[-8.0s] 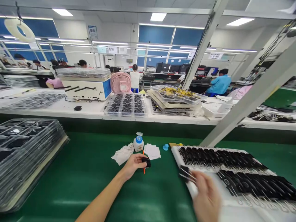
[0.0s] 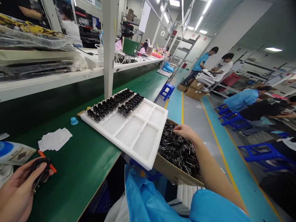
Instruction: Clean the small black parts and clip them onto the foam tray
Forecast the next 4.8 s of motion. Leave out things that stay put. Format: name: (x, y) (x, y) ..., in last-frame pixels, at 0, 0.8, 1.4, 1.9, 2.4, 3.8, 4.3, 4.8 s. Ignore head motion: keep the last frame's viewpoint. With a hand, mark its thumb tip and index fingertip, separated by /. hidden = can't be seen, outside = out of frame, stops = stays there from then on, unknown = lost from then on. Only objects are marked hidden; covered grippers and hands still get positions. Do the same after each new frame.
small black plastic part: hidden (16, 182) (20, 183) (22, 179) (23, 179) (37, 175) (51, 179) (122, 115)
black binder clip: hidden hidden hidden hidden hidden (48, 178) (51, 185) (121, 118)
black binder clip: hidden (22, 166) (32, 163) (56, 152) (52, 158) (53, 163) (60, 171) (122, 112)
right hand: (175, 131)/(174, 131) (20, 163)/(31, 155) (28, 143)/(41, 155) (51, 130)/(58, 144) (49, 133)/(54, 149) (39, 149)/(54, 154) (45, 184)/(61, 177) (123, 117)/(125, 116)

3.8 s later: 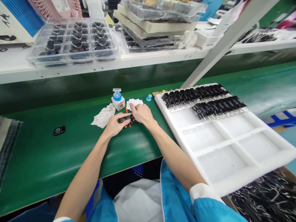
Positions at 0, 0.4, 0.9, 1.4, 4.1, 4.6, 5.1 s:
small black plastic part: (124, 119) (134, 127) (202, 110) (199, 107) hidden hidden hidden
black binder clip: (128, 125) (134, 132) (198, 112) (195, 108) hidden hidden hidden
black binder clip: (132, 118) (140, 126) (204, 106) (200, 103) hidden hidden hidden
small black plastic part: (59, 131) (59, 131) (59, 131) hidden hidden (114, 115) (119, 120)
left hand: (131, 120)/(131, 114) (133, 126)/(134, 114) (128, 117)/(131, 113) (131, 119)/(134, 115) unknown
right hand: (129, 104)/(132, 112) (133, 128)/(140, 131) (203, 113)/(204, 113) (197, 111)/(201, 110) unknown

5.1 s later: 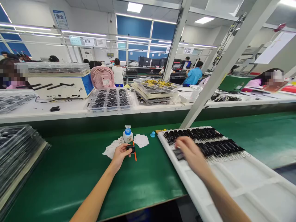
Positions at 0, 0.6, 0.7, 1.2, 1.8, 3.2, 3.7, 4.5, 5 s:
black binder clip: hidden (131, 143) (131, 143) (137, 146) (137, 147) hidden hidden hidden hidden

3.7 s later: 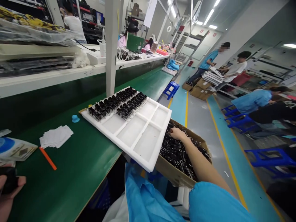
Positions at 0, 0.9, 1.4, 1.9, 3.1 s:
small black plastic part: hidden outside (9, 192) (15, 184) (26, 190)
black binder clip: hidden outside (23, 169) (49, 155) (39, 181)
right hand: (171, 133)/(172, 134) (8, 163)/(17, 170) (13, 148)/(28, 157) (43, 134)/(50, 148) (19, 184)/(31, 181)

